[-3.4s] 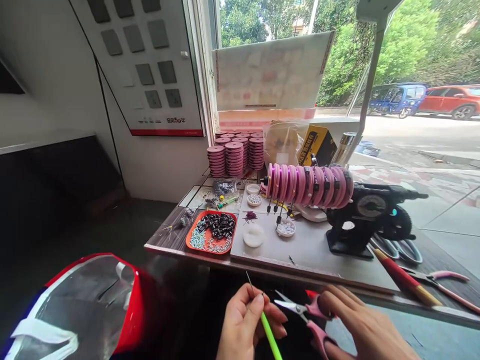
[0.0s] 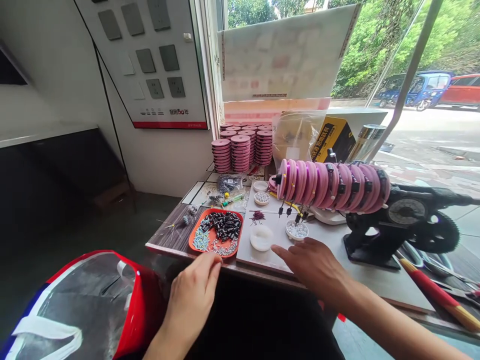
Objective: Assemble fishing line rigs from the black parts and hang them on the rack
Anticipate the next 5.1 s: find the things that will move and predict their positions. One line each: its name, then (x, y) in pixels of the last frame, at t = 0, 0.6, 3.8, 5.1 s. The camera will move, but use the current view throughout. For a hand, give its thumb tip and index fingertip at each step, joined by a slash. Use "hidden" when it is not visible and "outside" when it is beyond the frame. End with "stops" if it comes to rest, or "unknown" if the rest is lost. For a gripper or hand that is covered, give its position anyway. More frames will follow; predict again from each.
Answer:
green-handled needle tool: hidden (245, 226) (259, 250) (259, 250)
left hand: (219, 262)/(224, 270) (245, 229)/(247, 226) (265, 286)/(263, 273) (263, 326)/(265, 335)
right hand: (291, 255)/(276, 253) (281, 310)/(276, 316) unknown

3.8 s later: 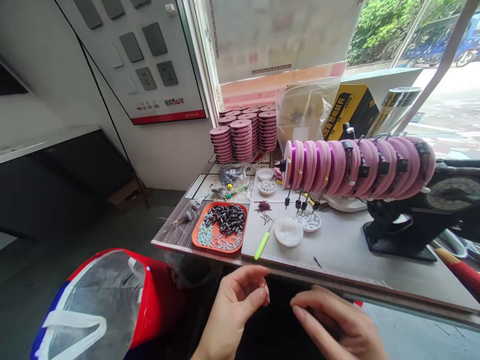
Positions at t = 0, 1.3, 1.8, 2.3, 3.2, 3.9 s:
left hand: (270, 287)/(268, 272) (270, 327)/(272, 337) (270, 328)/(273, 339) (271, 330)/(274, 338) (273, 329)/(275, 338) (279, 337)/(279, 325)

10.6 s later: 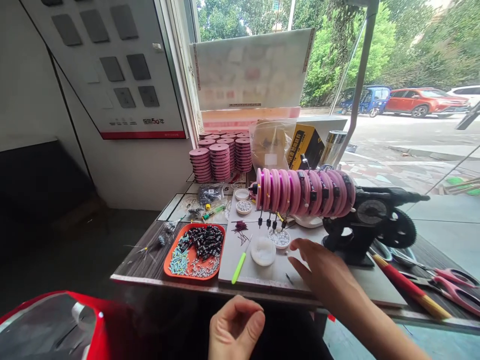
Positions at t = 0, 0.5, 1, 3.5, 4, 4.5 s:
left hand: (266, 308)/(259, 310) (260, 317)/(253, 310) (256, 310)/(257, 343) (204, 265)/(209, 272) (209, 261)/(215, 268) (230, 312)/(224, 317)
right hand: (295, 259)/(291, 258) (267, 316)/(264, 322) (274, 320)/(266, 325) unknown

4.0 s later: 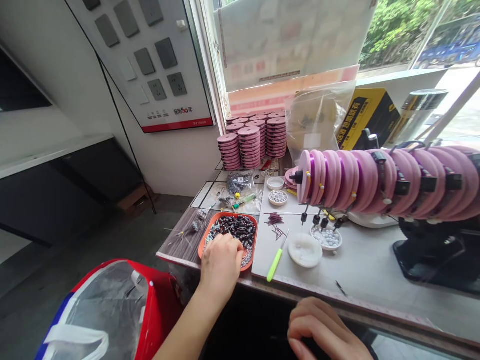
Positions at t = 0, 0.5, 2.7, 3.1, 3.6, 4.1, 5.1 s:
left hand: (240, 249)/(246, 257) (268, 314)/(260, 314) (270, 324)/(280, 318) (252, 289)/(270, 268) (266, 314)/(276, 278) (263, 311)/(276, 278) (265, 304)/(277, 274)

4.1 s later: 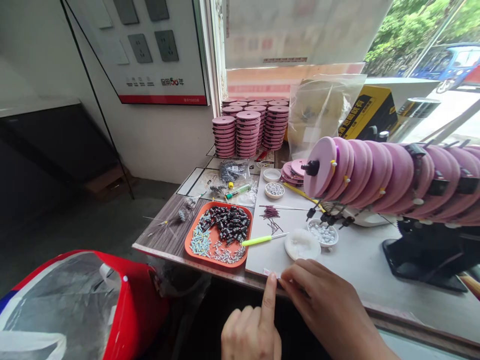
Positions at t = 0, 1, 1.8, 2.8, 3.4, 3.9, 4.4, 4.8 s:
left hand: (253, 311)/(269, 276) (256, 303)/(275, 273) (257, 298)/(280, 270) (330, 341)/(310, 321) (324, 321)/(312, 322) (341, 337)/(314, 307) (327, 311)/(283, 278) (310, 301)/(301, 284)
right hand: (284, 272)/(288, 290) (363, 285)/(357, 298) (368, 284)/(369, 294) (318, 322)/(314, 335) (335, 315)/(327, 328) (332, 322)/(335, 351) (315, 319)/(327, 344) (317, 309)/(326, 335)

